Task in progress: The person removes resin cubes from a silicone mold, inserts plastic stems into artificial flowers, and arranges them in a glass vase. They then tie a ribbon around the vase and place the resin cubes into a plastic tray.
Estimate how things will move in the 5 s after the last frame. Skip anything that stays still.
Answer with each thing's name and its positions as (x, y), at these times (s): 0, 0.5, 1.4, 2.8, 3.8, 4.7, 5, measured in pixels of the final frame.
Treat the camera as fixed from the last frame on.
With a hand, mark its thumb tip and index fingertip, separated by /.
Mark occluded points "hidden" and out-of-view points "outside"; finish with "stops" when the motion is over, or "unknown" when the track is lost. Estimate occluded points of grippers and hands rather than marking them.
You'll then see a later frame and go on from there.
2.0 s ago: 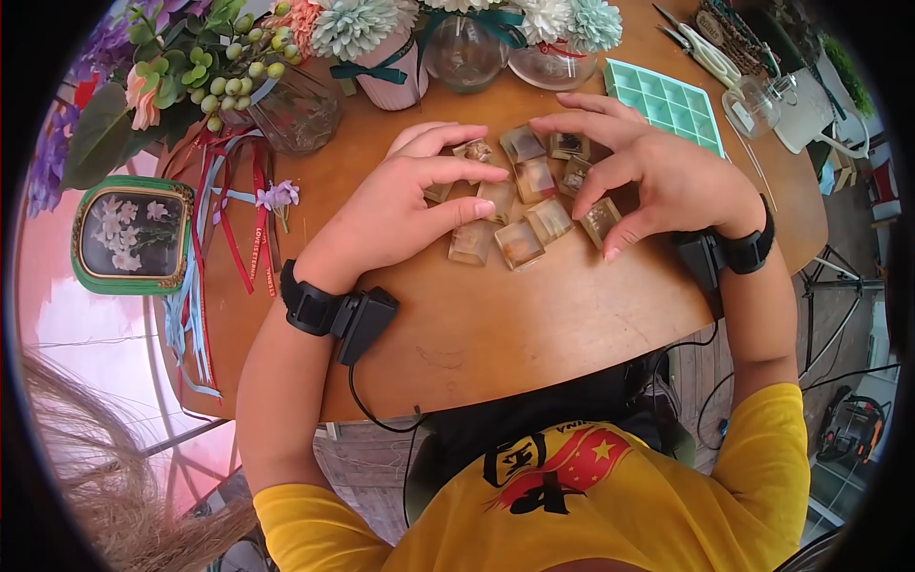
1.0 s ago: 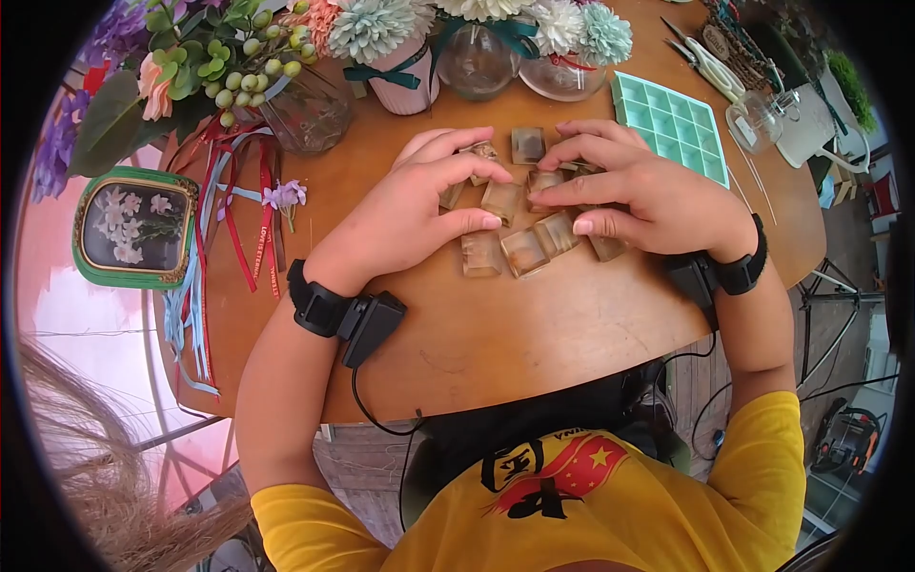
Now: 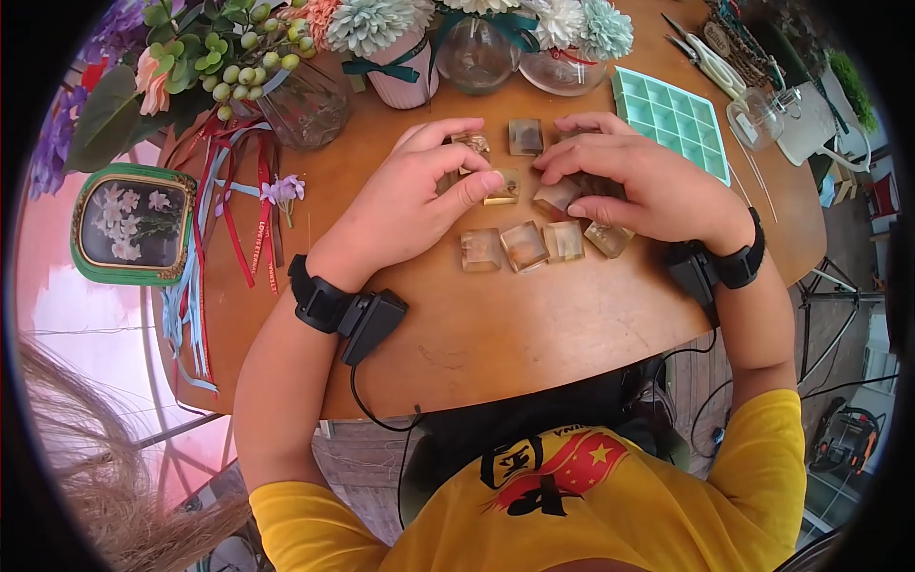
resin cube with orange shell: (480, 250) (480, 250) (480, 250) (484, 217) hidden (474, 227) (474, 227)
resin cube with beige shell: (499, 187) (489, 199) (491, 199) (504, 173) stops
resin cube with dark red shell: (558, 196) (559, 193) (551, 180) (548, 181) (555, 177) hidden hidden
left hand: (488, 182)/(480, 175) (482, 172)/(475, 167) (490, 256)/(501, 171) (486, 242)/(514, 203) (486, 222)/(493, 209) (483, 193)/(488, 174) (480, 186)/(486, 133)
right hand: (583, 210)/(556, 180) (582, 210)/(561, 171) (587, 190)/(576, 180) (593, 253)/(587, 223) (608, 238)/(588, 205) (562, 267)/(529, 231) (565, 266)/(537, 253)

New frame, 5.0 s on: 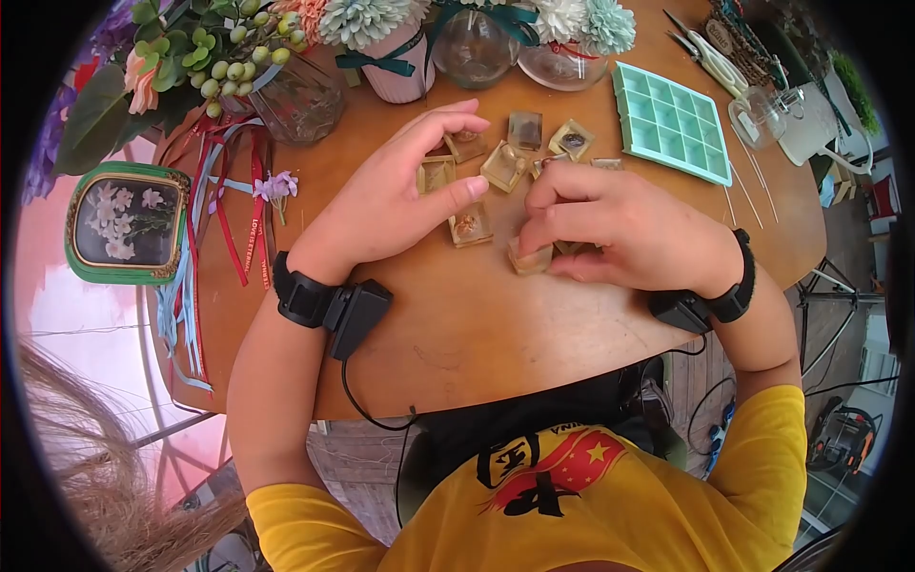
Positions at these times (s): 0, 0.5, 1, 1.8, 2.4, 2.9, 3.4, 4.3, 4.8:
resin cube with orange and white shell: (529, 255) (527, 230) stops
resin cube with beige shell: (505, 166) (505, 166) (504, 168) (508, 200) stops
resin cube with grey-brown shell: (525, 130) (525, 130) (527, 130) (526, 155) stops
resin cube with round brown shell: (466, 142) (466, 142) (473, 148) (484, 158) stops
left hand: (476, 182)/(483, 128) (482, 200)/(495, 138) (484, 209)/(503, 139) (485, 213)/(517, 175) (482, 206)/(513, 170) (479, 203)/(512, 172) (482, 203)/(510, 173) (496, 220)/(508, 126) (492, 252)/(495, 113)
right hand: (564, 265)/(535, 253) (569, 189)/(547, 128) (570, 214)/(544, 113) (567, 179)/(542, 136) (565, 188)/(551, 142) (560, 190)/(547, 136) (560, 191)/(544, 140) (570, 216)/(546, 135) (572, 254)/(531, 142)

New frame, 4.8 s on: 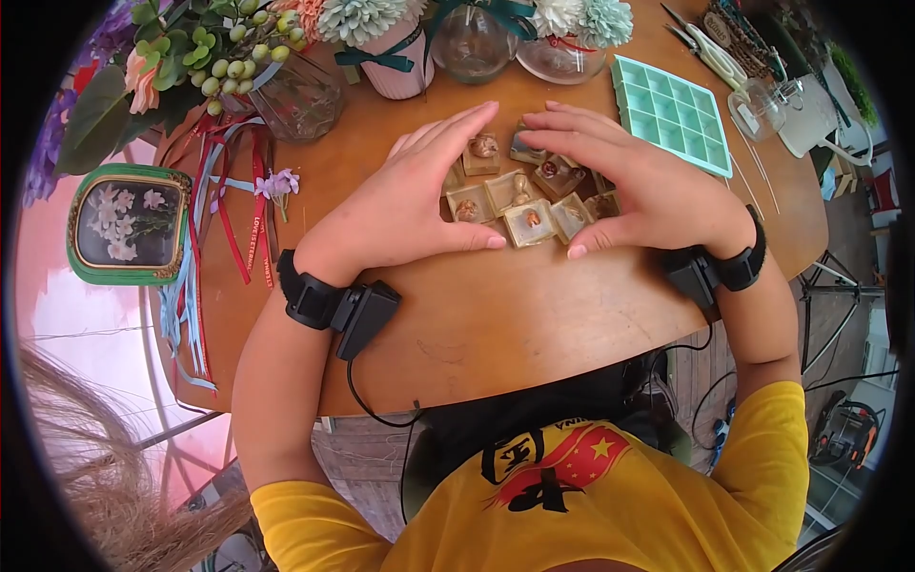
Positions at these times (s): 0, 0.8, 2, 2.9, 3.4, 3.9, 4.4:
resin cube with orange shell: (469, 207) (462, 196) stops
yellowish resin cube: (450, 174) (450, 159) (461, 153) stops
left hand: (494, 245)/(495, 106) (486, 221)/(482, 95) (483, 220)/(497, 115) (492, 223)/(479, 90) (489, 220)/(486, 97) (484, 211)/(491, 115) (479, 218)/(483, 174)
right hand: (574, 246)/(531, 134) (583, 177)/(586, 135) (590, 152)/(578, 120) (588, 162)/(573, 111) (583, 159)/(589, 136) (591, 192)/(588, 172) (588, 181)/(579, 161)

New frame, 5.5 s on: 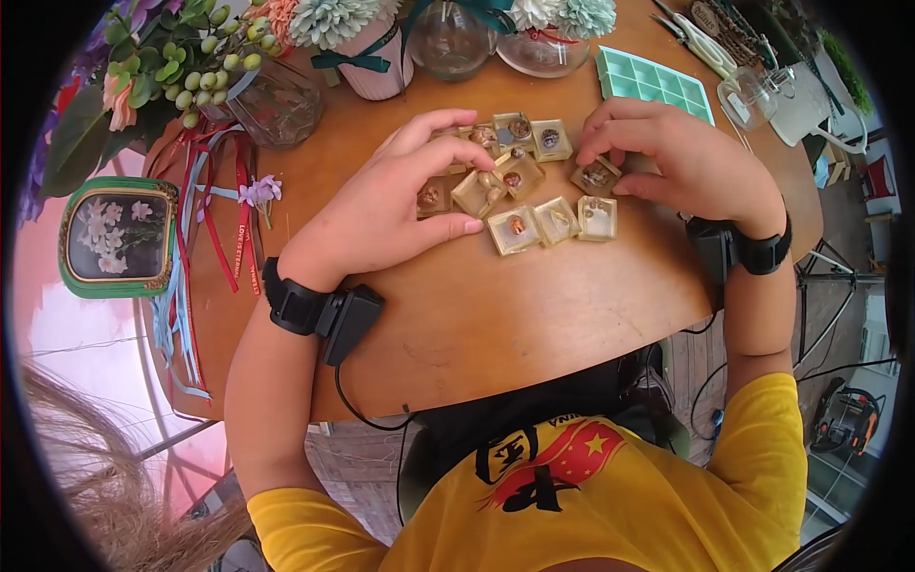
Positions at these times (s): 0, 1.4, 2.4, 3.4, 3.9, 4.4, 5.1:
resin cube with orange shell: (432, 197) (441, 187) (448, 189) stops
resin cube with speckled shell: (596, 176) (557, 171) stops
left hand: (471, 225)/(486, 169) (459, 216)/(458, 111) (482, 212)/(467, 119) (488, 209)/(468, 126) (482, 218)/(472, 120) (485, 241)/(482, 124) unknown
right hand: (625, 185)/(598, 161) (571, 193)/(540, 113) (544, 201)/(530, 110) (545, 207)/(530, 118) (554, 218)/(522, 110) (558, 249)/(519, 115) (567, 239)/(518, 121)

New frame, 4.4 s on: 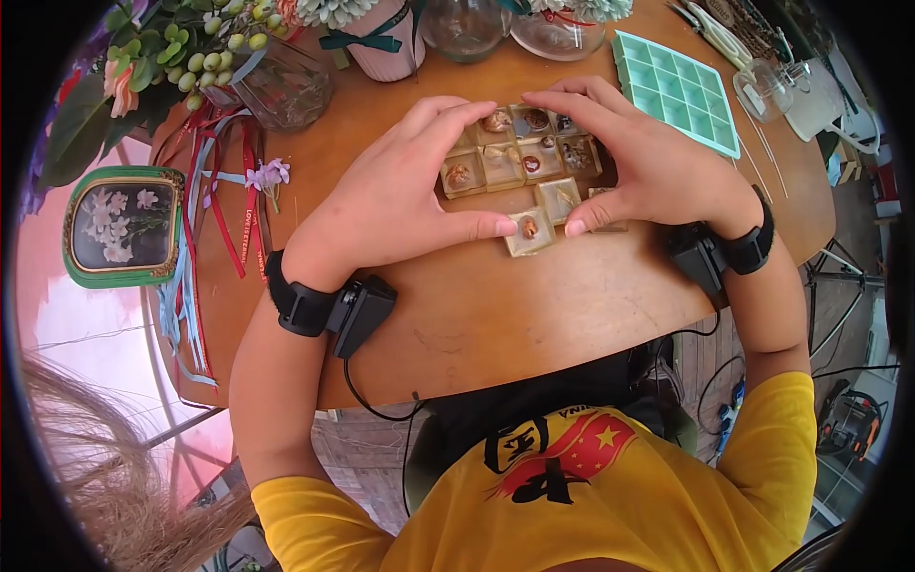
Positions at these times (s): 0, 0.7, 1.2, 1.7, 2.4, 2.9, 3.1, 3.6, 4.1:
resin cube with orange and white shell: (528, 232) (521, 221) (516, 212) (511, 217) (512, 206) stops
resin cube with white shell: (608, 212) (610, 211) (615, 206) (602, 198) (587, 193) stops
right hand: (573, 234)/(535, 97) (583, 224)/(533, 102) (613, 223)/(550, 102) (613, 227)/(555, 102) (606, 230)/(552, 98) (608, 232)/(551, 104) (598, 233)/(541, 103) (592, 232)/(540, 100) (589, 231)/(544, 98)

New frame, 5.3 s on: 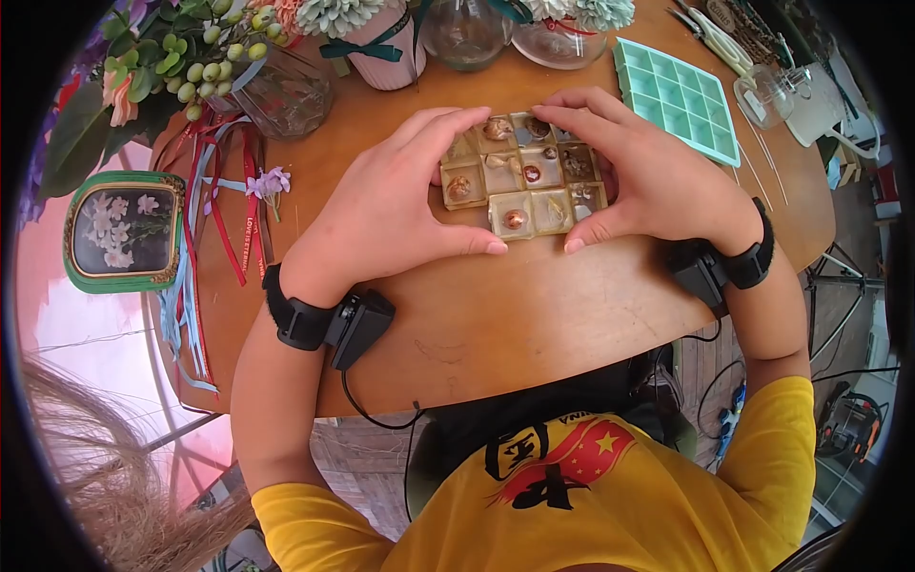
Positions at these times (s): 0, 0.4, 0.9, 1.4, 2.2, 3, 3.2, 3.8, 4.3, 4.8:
resin cube with orange shell: (463, 186) (463, 186) (475, 189) (517, 179) hidden (572, 174) (594, 154) hidden hidden hidden
resin cube with orange and white shell: (512, 216) (512, 216) (521, 220) (561, 207) (630, 164) (634, 153) (628, 150) (625, 156) (654, 166) hidden
resin cube with pale shell: (552, 212) (552, 212) (561, 213) (596, 204) (661, 167) (664, 148) (652, 145) (659, 151) (678, 154) hidden
resin cube with white shell: (588, 202) (588, 202) (596, 203) (627, 196) (684, 163) (679, 146) (678, 142) (688, 148) (703, 152) (723, 151)
resin cube with beige shell: (502, 173) (502, 173) (513, 174) (555, 165) (627, 128) (633, 114) (623, 107) (632, 122) (640, 128) hidden
resin cube with dark red shell: (540, 167) (541, 167) (552, 168) (591, 164) (657, 133) (660, 114) (649, 110) (661, 117) (668, 122) hidden
resin cube with grey-brown shell: (533, 130) (533, 130) (542, 130) (584, 126) (647, 99) (658, 85) (656, 82) (659, 81) (674, 84) hidden
resin cube with black shell: (568, 133) (568, 133) hidden hidden hidden hidden hidden (667, 91) (677, 85) hidden
resin cube with speckled shell: (576, 163) (576, 163) (587, 164) (613, 167) (674, 138) (678, 119) (671, 114) (669, 118) (673, 118) (694, 116)
resin cube with round brown shell: (495, 134) (495, 134) (507, 135) (555, 126) (624, 95) (629, 82) (623, 76) (628, 76) (645, 76) hidden
yellowish resin cube: (460, 147) (460, 147) (470, 147) (519, 141) (598, 113) (616, 95) (603, 95) hidden hidden hidden
mint green silicone mold: (676, 100) (676, 100) (676, 100) (676, 100) (676, 100) (676, 100) (676, 100) (696, 74) (693, 61) (700, 19)
left hand: (491, 249)/(487, 108) (492, 245)/(488, 110) (501, 249)/(483, 94) (539, 229)/(544, 116) (622, 185)/(611, 88) (593, 210)/(599, 92) (615, 192)/(611, 78) (613, 182)/(622, 105) (651, 186)/(676, 129) (682, 144)/(688, 94)
right hand: (575, 247)/(540, 112) (574, 243)/(540, 115) (584, 237)/(553, 116) (622, 229)/(595, 120) (674, 189)/(657, 95) (679, 169)/(664, 84) (681, 158)/(665, 87) (702, 116)/(704, 80) (708, 80)/(706, 68) (731, 36)/(738, 44)

